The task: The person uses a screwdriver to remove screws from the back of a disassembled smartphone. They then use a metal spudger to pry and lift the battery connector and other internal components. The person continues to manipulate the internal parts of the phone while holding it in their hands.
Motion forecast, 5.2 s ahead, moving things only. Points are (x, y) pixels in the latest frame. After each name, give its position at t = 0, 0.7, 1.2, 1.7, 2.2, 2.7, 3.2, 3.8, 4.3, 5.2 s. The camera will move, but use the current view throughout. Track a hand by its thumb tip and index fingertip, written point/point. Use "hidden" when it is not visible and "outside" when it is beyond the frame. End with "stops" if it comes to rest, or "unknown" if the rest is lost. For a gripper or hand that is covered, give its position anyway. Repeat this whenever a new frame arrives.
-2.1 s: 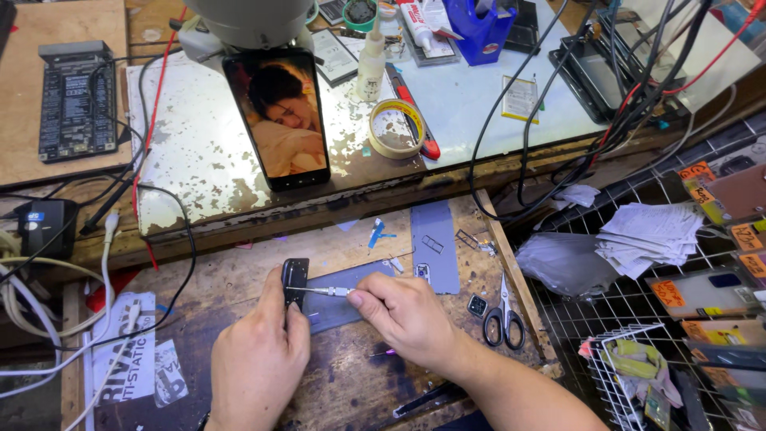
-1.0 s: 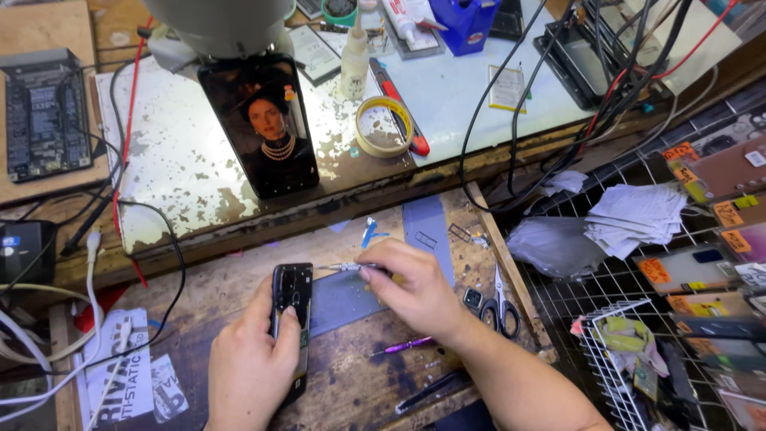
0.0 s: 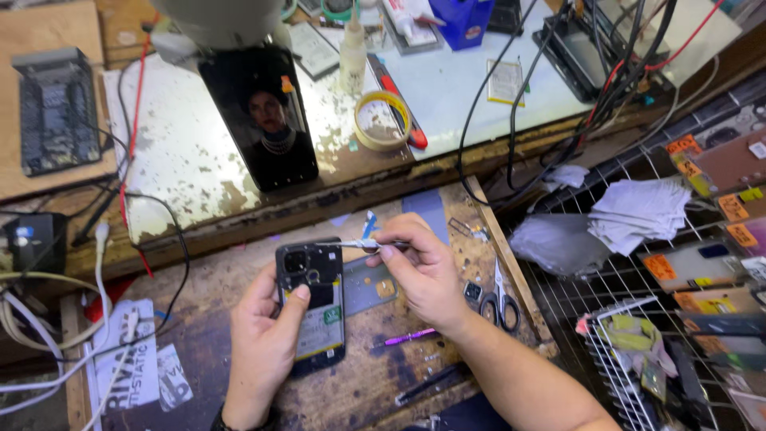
black smartphone with exposed battery: (312, 306) (328, 315) (332, 318) (341, 323) (359, 316) (365, 308) (369, 304) (369, 299) (370, 298) (372, 290)
slim silver metal pry tool: (363, 244) (371, 263) (374, 265) (395, 288) (412, 316) (423, 318) (428, 317) (429, 314) stops
left hand: (306, 291)/(304, 261) (324, 302)/(315, 269) (327, 303)/(316, 267) (330, 300)/(331, 269) (301, 326)/(270, 299) (198, 359)/(183, 345) (151, 395)/(137, 416) outside outside/(148, 429) outside
right hand: (383, 252)/(378, 242) (382, 272)/(393, 258) (383, 272)/(393, 259) (390, 246)/(375, 247) (363, 268)/(354, 279) (374, 264)/(363, 275) (380, 258)/(365, 266) (382, 255)/(370, 264) (381, 256)/(368, 262) (386, 247)/(376, 254)

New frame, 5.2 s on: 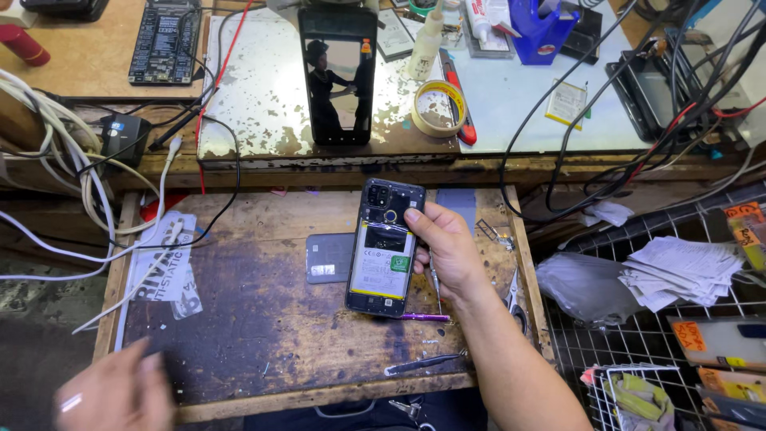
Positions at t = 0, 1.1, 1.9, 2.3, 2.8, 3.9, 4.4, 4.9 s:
black smartphone with exposed battery: (385, 248) (384, 255) (376, 244) (380, 245) (381, 250) (408, 227) (402, 231) (400, 234)
slim silver metal pry tool: (434, 280) (433, 283) (427, 275) (430, 275) (431, 279) (454, 264) (448, 266) (446, 267)
left hand: (154, 357)/(140, 340) (277, 325)/(271, 322) (240, 397)/(230, 371) (256, 376)/(245, 364) (260, 367)/(250, 363) (297, 304)/(279, 284) (252, 361)/(240, 358) (251, 361)/(241, 365)
right hand: (409, 210)/(398, 216) (405, 214)/(390, 217) (402, 208)/(390, 213) (405, 209)/(392, 214) (405, 214)/(391, 217) (440, 197)/(427, 203) (432, 197)/(420, 206) (428, 198)/(417, 206)

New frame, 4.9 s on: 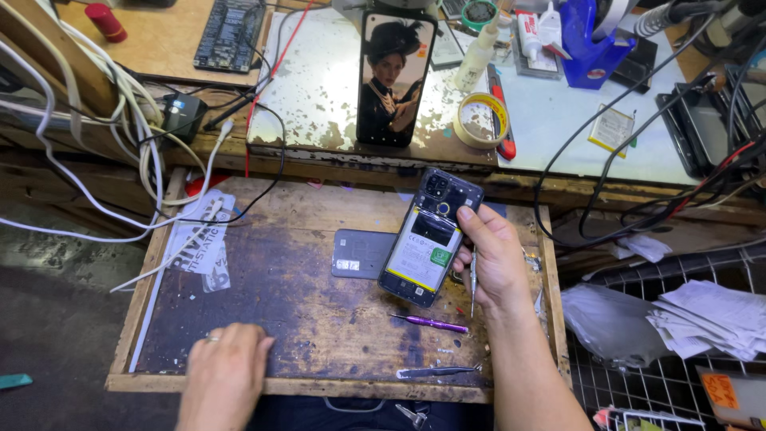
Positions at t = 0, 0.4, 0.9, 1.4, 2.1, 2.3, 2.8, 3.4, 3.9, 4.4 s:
left hand: (268, 341)/(258, 343) (75, 380)/(68, 392) (163, 340)/(104, 323) (91, 391)/(82, 381) (303, 416)/(254, 377) (307, 414)/(267, 364) (308, 408)/(257, 361) (305, 405)/(254, 363) (305, 406)/(256, 360) (304, 405)/(261, 363)

